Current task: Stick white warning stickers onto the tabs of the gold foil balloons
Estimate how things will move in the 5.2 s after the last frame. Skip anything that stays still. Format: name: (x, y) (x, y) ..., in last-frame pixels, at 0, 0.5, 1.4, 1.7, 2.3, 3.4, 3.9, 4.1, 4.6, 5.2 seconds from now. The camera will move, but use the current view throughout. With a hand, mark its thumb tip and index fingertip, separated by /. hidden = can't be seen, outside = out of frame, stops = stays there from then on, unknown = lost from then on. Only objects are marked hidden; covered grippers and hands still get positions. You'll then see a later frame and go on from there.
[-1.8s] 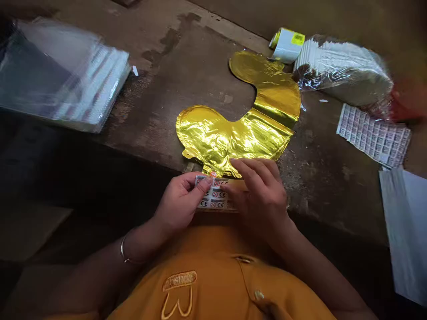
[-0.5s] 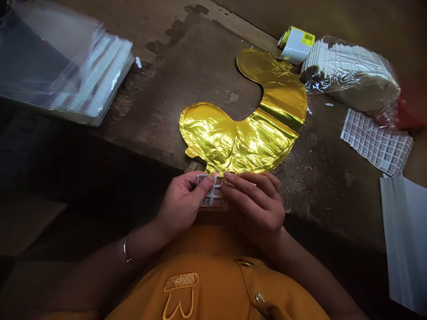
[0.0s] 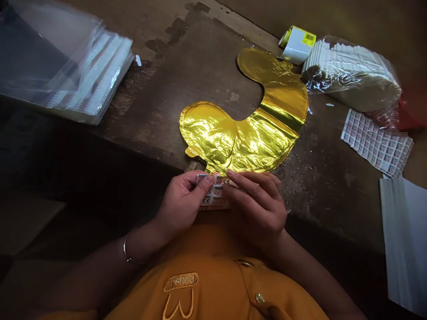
sheet of white CE warning stickers: (216, 193) (225, 198) (225, 197) (229, 198) (223, 198) (215, 195) (215, 195) (214, 195) (215, 191) (221, 198)
left hand: (220, 177)/(217, 190) (225, 190)/(219, 195) (227, 192)/(225, 189) (225, 188)/(227, 194) (226, 186)/(226, 192) (210, 191)/(215, 192) (210, 190)/(215, 191) (210, 190)/(216, 191) (211, 188)/(217, 190) (209, 194)/(217, 193)
right hand: (230, 192)/(223, 187) (237, 189)/(235, 188) (235, 192)/(229, 190) (246, 184)/(245, 182) (238, 199)/(234, 198) (223, 159)/(223, 164) (222, 160)/(223, 164) (223, 159)/(223, 164) (224, 147)/(237, 143) (230, 181)/(218, 172)

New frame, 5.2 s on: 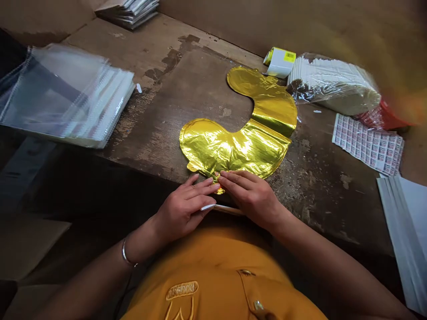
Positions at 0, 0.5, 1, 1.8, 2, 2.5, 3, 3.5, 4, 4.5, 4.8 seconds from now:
sheet of white CE warning stickers: (220, 209) (224, 207) (223, 207) (227, 205) (226, 206) (227, 208) (236, 230) (229, 233) (232, 232) (224, 229) (221, 230)
left hand: (209, 206)/(216, 205) (208, 200)/(214, 197) (222, 199)/(220, 199) (215, 196)/(221, 199) (215, 195)/(222, 199) (216, 194)/(222, 197) (224, 199)/(221, 195) (218, 199)/(212, 201) (222, 202)/(221, 195) (223, 200)/(217, 204) (223, 200)/(216, 200)
right hand: (228, 192)/(215, 184) (230, 160)/(242, 176) (225, 166)/(227, 163) (310, 78)/(308, 71) (266, 124)/(265, 111) (258, 122)/(260, 117) (237, 200)/(237, 203) (224, 200)/(223, 189) (222, 191)/(222, 196) (225, 203)/(218, 201) (225, 207)/(215, 205)

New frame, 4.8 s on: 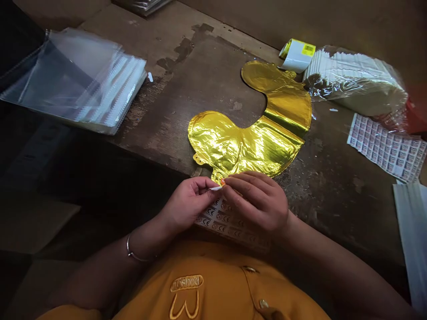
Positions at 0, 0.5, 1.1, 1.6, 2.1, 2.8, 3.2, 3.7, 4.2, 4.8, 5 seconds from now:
sheet of white CE warning stickers: (227, 221) (229, 218) (237, 195) (238, 197) (237, 198) (237, 197) (236, 198) (228, 196) (242, 198) (242, 205) (243, 205)
left hand: (230, 192)/(222, 193) (226, 196)/(222, 204) (211, 191)/(216, 191) (210, 190)/(215, 192) (209, 190)/(216, 192) (209, 190)/(217, 192) (211, 188)/(219, 189) (203, 194)/(209, 195) (215, 193)/(215, 194) (218, 192)/(218, 195) (219, 191)/(217, 195)
right hand: (232, 199)/(222, 197) (226, 187)/(224, 188) (243, 158)/(242, 161) (234, 164)/(234, 169) (231, 165)/(232, 170) (229, 168)/(231, 173) (225, 162)/(241, 154) (234, 180)/(228, 177) (237, 148)/(248, 166) (237, 169)/(238, 148) (246, 170)/(238, 169)

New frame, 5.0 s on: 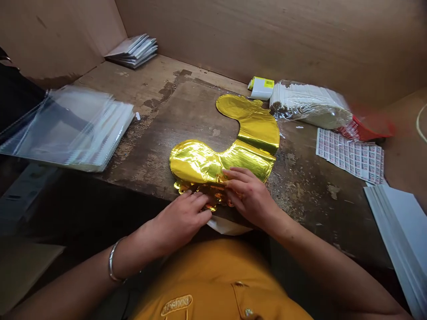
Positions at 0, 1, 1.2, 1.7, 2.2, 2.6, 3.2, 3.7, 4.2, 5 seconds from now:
sheet of white CE warning stickers: (227, 227) (235, 229) (238, 226) (292, 293) (302, 269) (281, 246) (264, 258) (234, 247) (222, 239) (231, 240)
left hand: (203, 216)/(203, 219) (203, 219)/(206, 226) (202, 228)/(199, 229) (242, 272)/(220, 247) (263, 267)/(235, 230) (269, 256)/(254, 239) (241, 252)/(235, 237) (209, 242)/(204, 244) (202, 224)/(195, 230) (228, 233)/(223, 236)
right hand: (225, 193)/(219, 192) (282, 144)/(272, 136) (381, 243)/(317, 222) (354, 290)/(333, 278) (340, 256)/(320, 246) (311, 235)/(298, 234) (294, 260)/(292, 242) (263, 241)/(263, 244) (253, 227)/(253, 237) (242, 234)/(240, 238)

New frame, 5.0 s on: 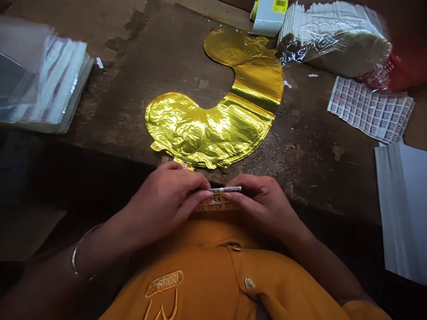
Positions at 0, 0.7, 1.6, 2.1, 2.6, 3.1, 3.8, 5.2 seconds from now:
sheet of white CE warning stickers: (213, 199) (206, 208) (193, 216) (185, 221) (178, 207) (179, 210) (179, 211) (174, 214)
left hand: (209, 193)/(205, 196) (210, 194)/(211, 200) (208, 193)/(208, 198) (207, 188)/(200, 197) (171, 183)/(178, 178) (177, 181)/(180, 184) (176, 181)/(180, 186) (179, 179)/(178, 179)
right hand: (225, 193)/(224, 197) (227, 194)/(227, 179) (223, 190)/(219, 182) (224, 194)/(215, 197) (209, 147)/(209, 149) (193, 151)/(194, 155) (193, 152)/(193, 156) (196, 130)/(209, 149)

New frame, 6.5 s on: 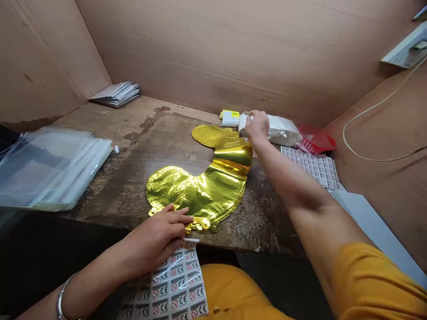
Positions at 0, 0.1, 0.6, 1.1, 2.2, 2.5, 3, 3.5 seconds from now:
sheet of white CE warning stickers: (170, 284) (169, 287) (184, 280) (177, 277) (180, 284) (174, 291) stops
left hand: (180, 237)/(181, 245) (181, 239)/(182, 244) (184, 249)/(184, 240) (182, 240)/(180, 242) (169, 251)/(172, 253) (166, 249)/(171, 254) (165, 251)/(173, 255) (166, 250)/(175, 252)
right hand: (248, 119)/(244, 119) (231, 132)/(228, 136) (204, 241)/(203, 244) (202, 237)/(202, 233) (202, 209)/(202, 211) (190, 213)/(192, 217) (187, 215)/(189, 219) (186, 216)/(188, 222)

